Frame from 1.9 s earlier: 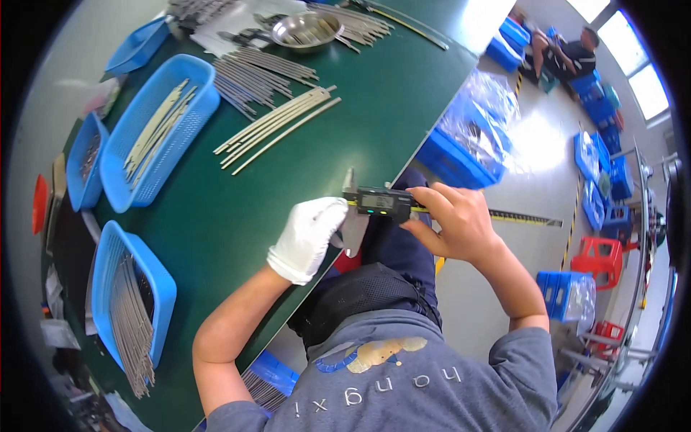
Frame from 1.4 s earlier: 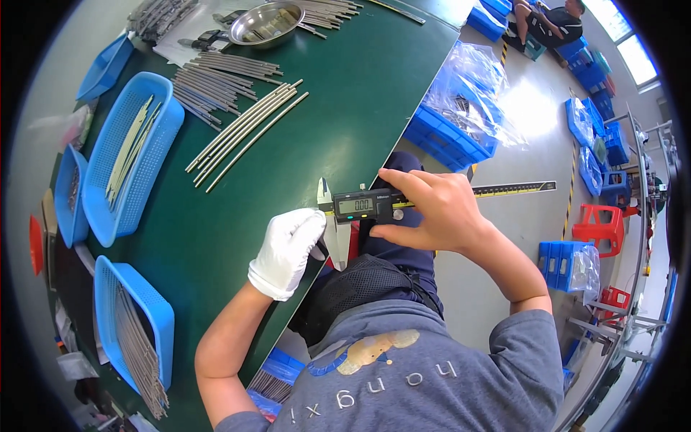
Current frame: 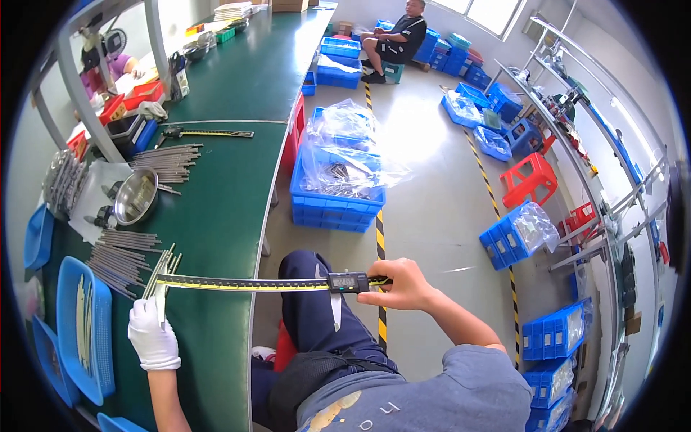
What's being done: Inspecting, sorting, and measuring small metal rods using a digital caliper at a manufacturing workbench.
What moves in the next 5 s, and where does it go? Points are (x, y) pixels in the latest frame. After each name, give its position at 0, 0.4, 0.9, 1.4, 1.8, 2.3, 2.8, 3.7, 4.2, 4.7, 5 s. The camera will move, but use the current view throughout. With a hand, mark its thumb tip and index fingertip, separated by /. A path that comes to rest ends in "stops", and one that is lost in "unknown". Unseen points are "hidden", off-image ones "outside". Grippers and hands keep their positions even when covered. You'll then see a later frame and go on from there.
digital caliper: (275, 285) (277, 265) (290, 234) (278, 276) (285, 276) (264, 296) (263, 304) (270, 290) (258, 300) (260, 306) (257, 310)
thin metal rod: hidden hidden (236, 330) (244, 328) (243, 329) (234, 340) (232, 343) (236, 336) (231, 341) (232, 343) (232, 348)
left hand: (156, 313)/(151, 302) (160, 297)/(158, 290) (230, 338)/(224, 327) (244, 339)/(237, 333) (242, 341)/(237, 332) (225, 349)/(224, 332) (216, 355)/(221, 332) (235, 348)/(232, 329) (222, 353)/(221, 333) (230, 353)/(226, 335) (264, 354)/(258, 338)
right hand: (359, 298)/(372, 279) (362, 287)/(373, 273) (381, 271)/(380, 256) (374, 286)/(363, 270) (377, 287)/(372, 270) (345, 305)/(374, 288) (338, 314)/(368, 292) (359, 300)/(351, 282) (346, 307)/(350, 288) (338, 314)/(352, 293) (338, 315)/(347, 294)

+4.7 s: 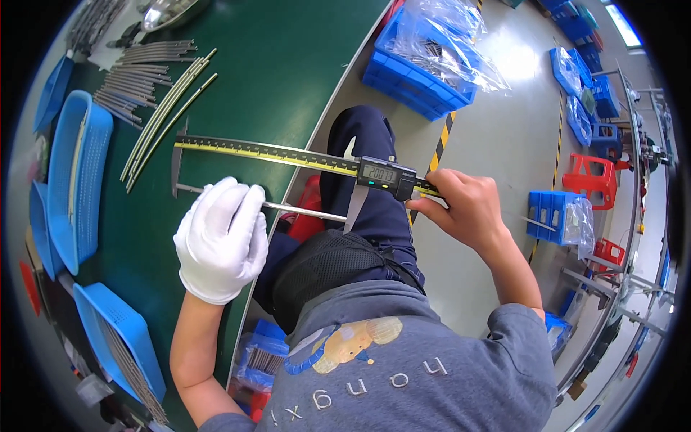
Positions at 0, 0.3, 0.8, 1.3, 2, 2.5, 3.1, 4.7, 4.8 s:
digital caliper: (313, 160) (306, 165) (392, 50) (373, 80) (392, 67) (320, 145) (318, 146) (300, 176) (298, 177)
thin metal rod: (260, 203) (257, 209) (169, 137) hidden hidden hidden hidden hidden hidden
thin metal rod: hidden hidden hidden (171, 97) (194, 164) (270, 203) (268, 205) (252, 224) (250, 224)
left hand: (252, 216)/(257, 192) (298, 227)/(300, 205) (209, 118)/(204, 102) (188, 85)/(183, 80) (238, 163)/(249, 134) (328, 230)/(325, 220) (335, 227)/(321, 225) (293, 235)/(302, 210) (290, 235)/(301, 210)
right hand: (409, 206)/(434, 188) (407, 207)/(428, 186) (470, 163)/(480, 153) (455, 174)/(468, 163) (462, 172)/(471, 161) (436, 198)/(443, 173) (436, 197)/(443, 177) (402, 219)/(423, 192) (399, 222)/(420, 191)

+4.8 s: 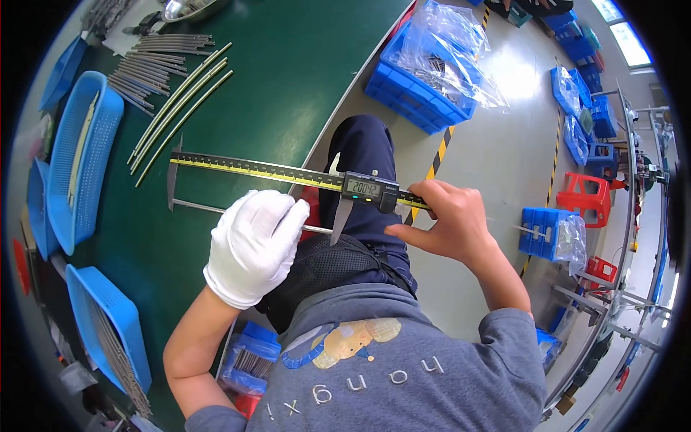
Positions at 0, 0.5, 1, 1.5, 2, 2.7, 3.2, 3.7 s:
digital caliper: (300, 176) (328, 103) (370, 92) (408, 58) (402, 6) (288, 67) (456, 59) (484, 125)
thin metal rod: (252, 216) (235, 190) (186, 106) hidden hidden hidden hidden hidden
bunch of shiny metal rods: (177, 108) (177, 108) (192, 103) (179, 118) (99, 116) (164, 107) outside outside
left hand: (289, 230)/(302, 206) (271, 188)/(275, 173) (212, 92)/(204, 84) (207, 98)/(201, 91) (129, 64)/(138, 77) (182, 84)/(193, 106) outside outside
right hand: (394, 225)/(415, 197) (426, 185)/(442, 169) (438, 180)/(452, 172) (448, 160)/(454, 159) (453, 122)/(457, 125) (382, 122)/(396, 109) (472, 150)/(479, 154) (483, 191)/(485, 200)

